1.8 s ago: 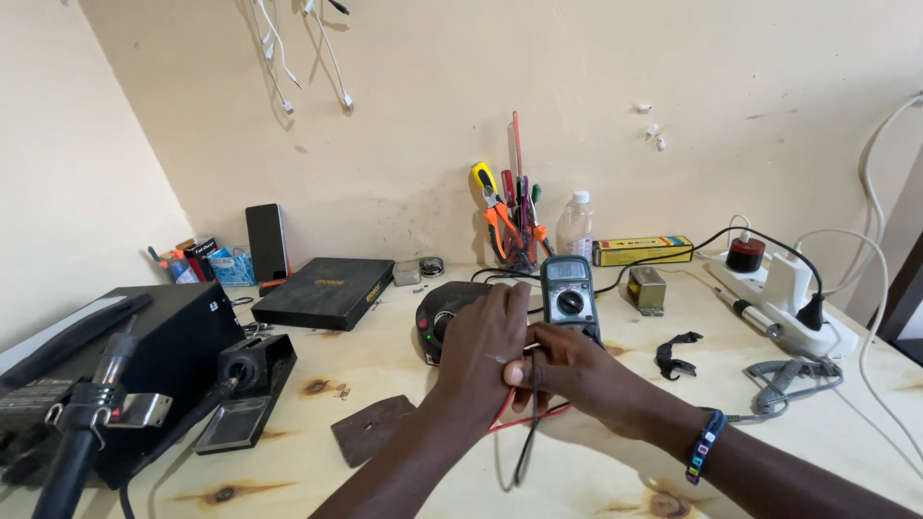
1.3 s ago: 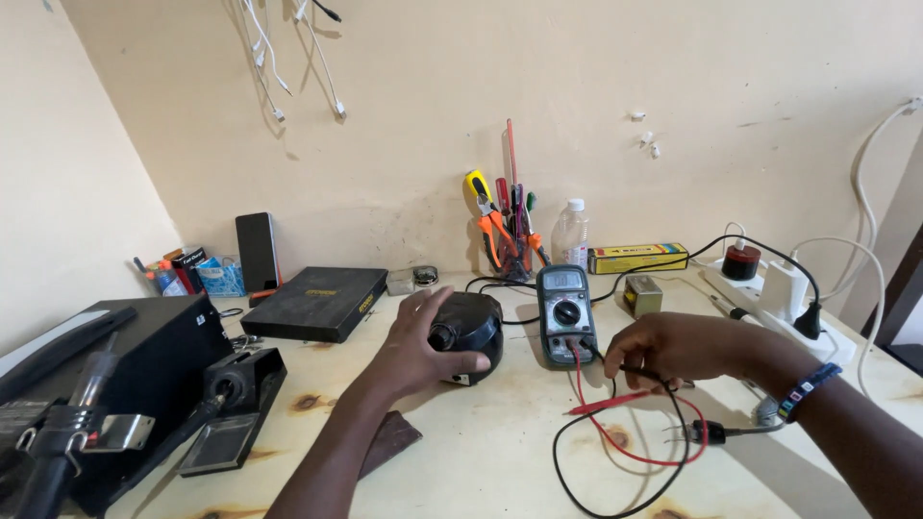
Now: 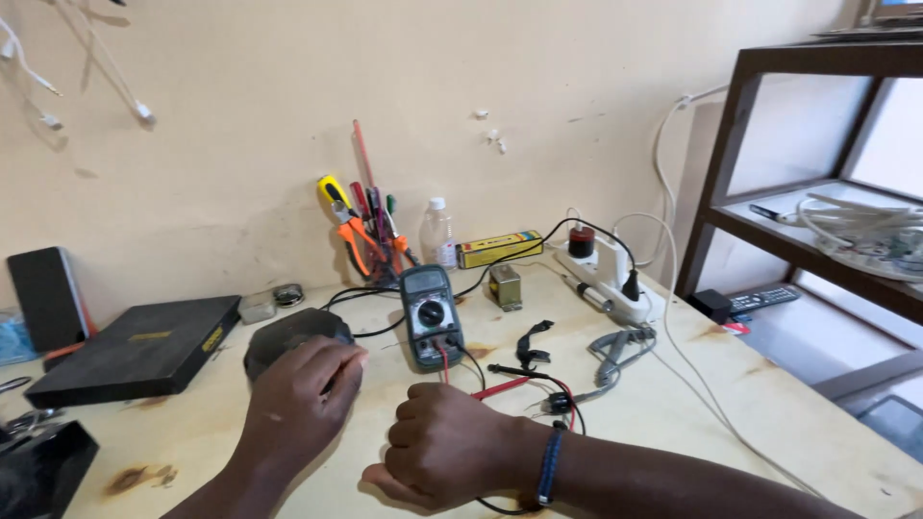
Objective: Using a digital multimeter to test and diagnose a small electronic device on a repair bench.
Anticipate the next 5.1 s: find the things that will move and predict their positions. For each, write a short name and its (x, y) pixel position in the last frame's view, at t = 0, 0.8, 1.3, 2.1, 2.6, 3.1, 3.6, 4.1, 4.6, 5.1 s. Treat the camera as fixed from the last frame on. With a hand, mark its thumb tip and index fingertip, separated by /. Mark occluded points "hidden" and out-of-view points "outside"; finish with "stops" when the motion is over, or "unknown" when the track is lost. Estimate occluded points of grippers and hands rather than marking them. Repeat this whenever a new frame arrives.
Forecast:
silver cylindrical drill handpiece: (594, 297) (567, 274) (565, 283) (368, 356) (427, 402) (454, 430) (348, 357) (367, 365) (343, 360) (359, 368)
grey coiled cable with black end cap: (613, 356) (613, 356) (613, 356) (613, 356) (597, 373) (607, 326) (538, 344) stops
left hand: (360, 359)/(362, 352) (387, 377)/(390, 372) (389, 377)/(391, 376) (391, 363)/(373, 367) (444, 409)/(442, 406) (449, 439)/(486, 420) (396, 351)/(393, 349) (421, 370)/(419, 347) (394, 357)/(388, 345) (406, 375)/(409, 347)
right hand: (359, 477)/(422, 467) (579, 296)/(590, 291) (562, 286)/(589, 292) (495, 291)/(502, 296) (595, 410)/(578, 391) (572, 266)/(575, 261) (433, 365)/(429, 352) (425, 377)/(424, 358) (425, 375)/(422, 369) (422, 382)/(421, 362)

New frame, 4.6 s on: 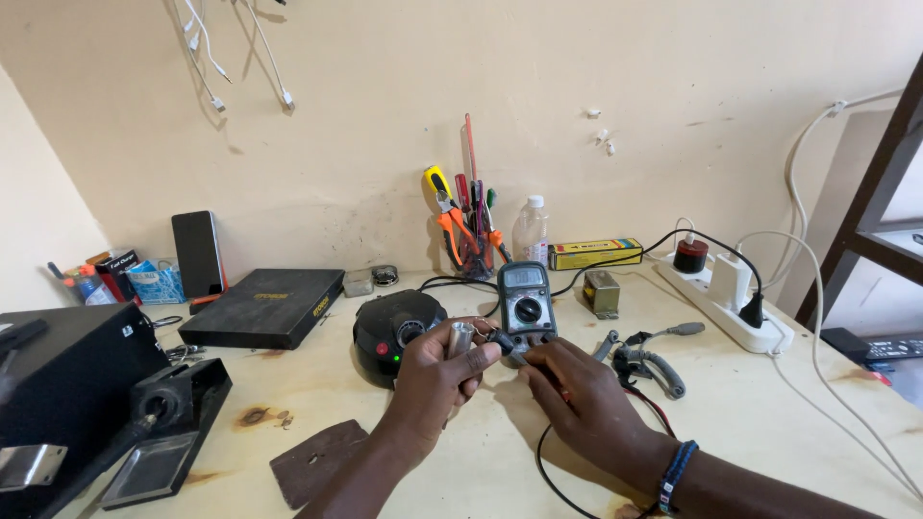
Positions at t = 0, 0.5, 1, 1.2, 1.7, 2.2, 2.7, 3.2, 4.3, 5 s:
silver cylindrical drill handpiece: (459, 345) (471, 354) (468, 348) (470, 353) (472, 362) (504, 367) (498, 349) (460, 294) (354, 305) (353, 306)
left hand: (497, 349)/(491, 336) (507, 368)/(510, 342) (502, 368)/(504, 338) (500, 367)/(506, 340) (505, 375)/(507, 347) (492, 375)/(514, 349) (495, 359)/(512, 333) (474, 306)/(464, 303) (369, 307)/(361, 297) (369, 308)/(359, 299)
right hand: (526, 372)/(521, 365) (522, 378)/(520, 358) (536, 368)/(531, 355) (536, 366)/(531, 352) (528, 383)/(527, 364) (532, 381)/(536, 364) (538, 372)/(544, 371) stops

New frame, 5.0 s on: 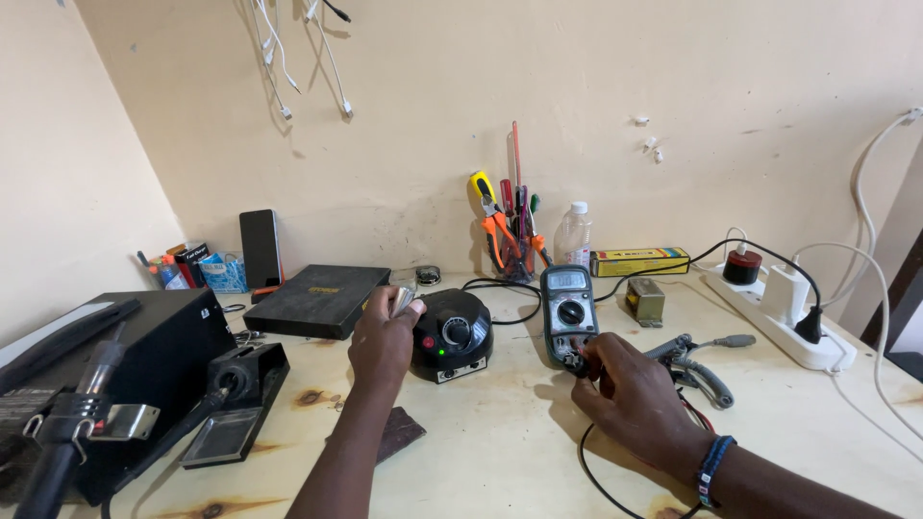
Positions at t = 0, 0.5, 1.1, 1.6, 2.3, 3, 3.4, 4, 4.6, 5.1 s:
silver cylindrical drill handpiece: (402, 301) (469, 286) (531, 336) (539, 346) (537, 347) (538, 348) (538, 344) (541, 347) (533, 354) (543, 370)
left hand: (417, 304)/(408, 296) (487, 295)/(476, 267) (525, 343)/(547, 310) (523, 344)/(552, 317) (521, 344)/(547, 318) (519, 344)/(547, 316) (521, 345)/(546, 316) (535, 358)/(558, 328) (581, 383)/(572, 357) (586, 379)/(584, 365)
right hand: (579, 384)/(587, 371) (578, 381)/(586, 372) (570, 388)/(568, 376) (563, 393)/(569, 385) (566, 398)/(570, 388) (568, 396)/(571, 386) (568, 394)/(570, 383) (584, 375)/(575, 352) (582, 375)/(580, 359) (580, 380)/(582, 369)

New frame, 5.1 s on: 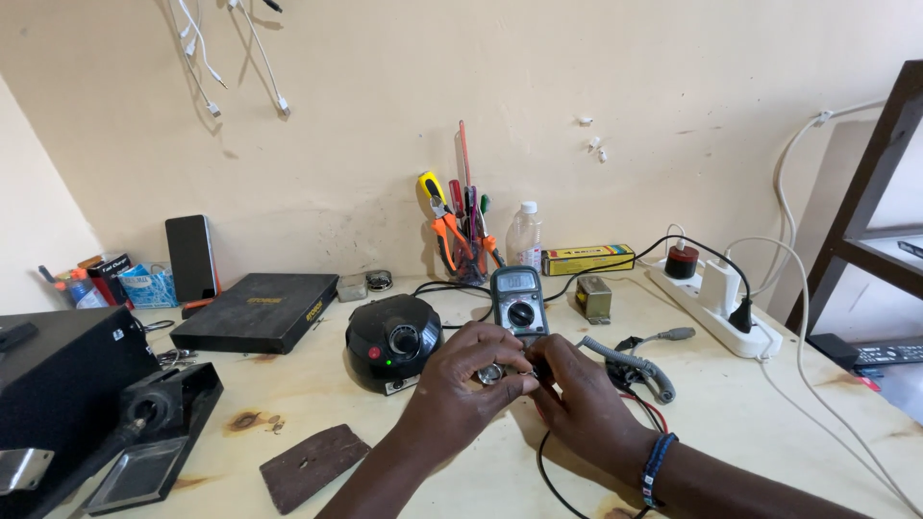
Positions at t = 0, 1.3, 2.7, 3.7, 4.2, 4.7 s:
silver cylindrical drill handpiece: (489, 375) (486, 376) (515, 372) (515, 359) (515, 360) (466, 351)
left hand: (532, 381)/(530, 367) (535, 383)/(529, 373) (527, 372)/(526, 368) (518, 366)/(517, 358) (514, 369)/(521, 348) (494, 350)/(491, 336)
right hand: (529, 381)/(530, 370) (537, 371)/(538, 358) (523, 376)/(526, 368) (523, 377)/(519, 346) (526, 376)/(516, 351) (621, 330)/(621, 340)

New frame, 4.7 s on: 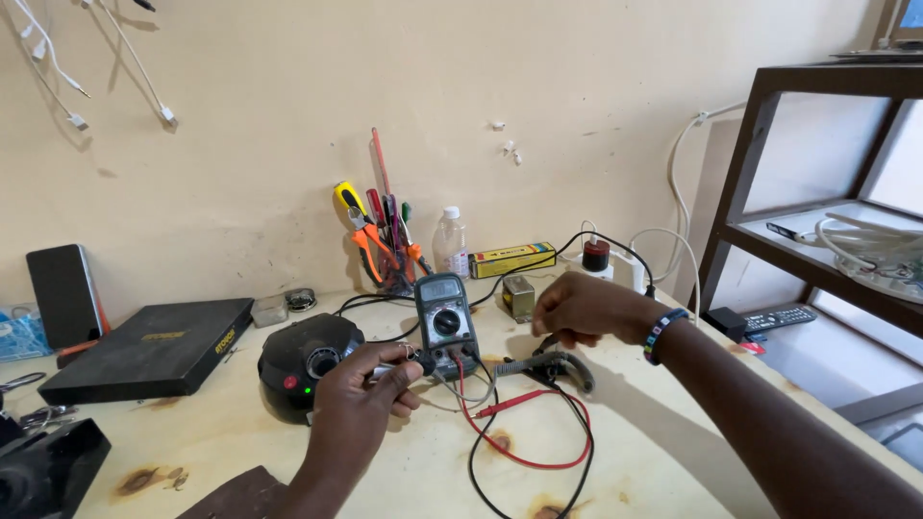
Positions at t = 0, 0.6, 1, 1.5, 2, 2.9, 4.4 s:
silver cylindrical drill handpiece: (387, 371) (375, 369) (383, 376) (373, 368) (373, 368) (405, 368) (437, 390)
grey coiled cable with black end cap: (548, 360) (546, 361) (550, 349) (558, 330) (556, 331) (491, 371) (546, 353)
left hand: (415, 366)/(413, 351) (399, 363)/(403, 345) (412, 371)/(416, 360) (403, 362)/(405, 350) (399, 361)/(400, 349) (418, 373)/(422, 365) (434, 395)/(439, 391)
right hand: (539, 330)/(541, 340) (629, 323)/(618, 323) (588, 270)/(579, 269) (616, 231)/(610, 222) (605, 240)/(601, 233) (488, 332)/(486, 317) (450, 402)/(446, 383)

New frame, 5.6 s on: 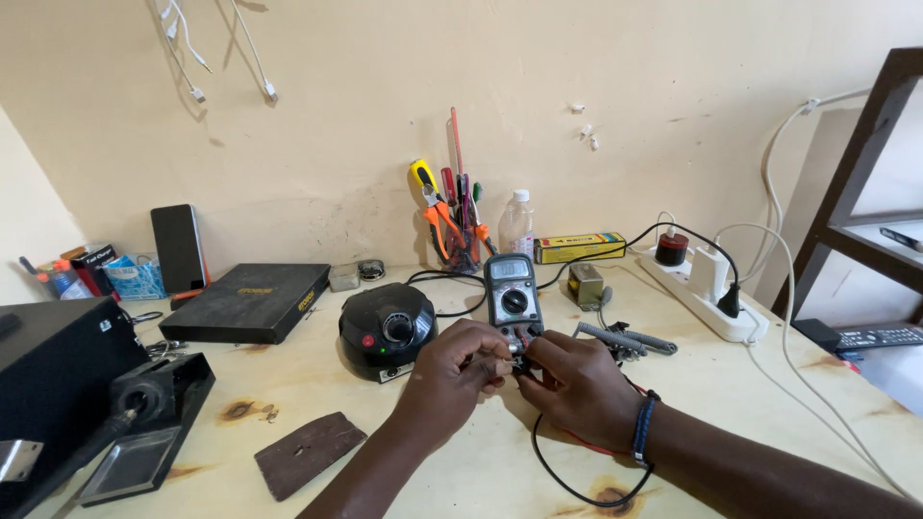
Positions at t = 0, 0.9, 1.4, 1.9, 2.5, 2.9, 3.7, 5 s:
silver cylindrical drill handpiece: (505, 360) (484, 356) (482, 356) (481, 354) (483, 348) (484, 347) (496, 352) (505, 355)
left hand: (504, 358)/(509, 362) (505, 354)/(511, 352) (503, 347)/(508, 350) (503, 355)/(511, 338) (506, 364)/(507, 343) (510, 354)/(520, 330) (520, 363)/(522, 370) (524, 371)/(524, 361)
right hand: (514, 377)/(530, 370) (513, 370)/(533, 368) (515, 369)/(528, 368) (520, 365)/(505, 335) (528, 357)/(522, 359) (527, 363)/(517, 372) (517, 342)/(511, 341) (523, 355)/(513, 346)

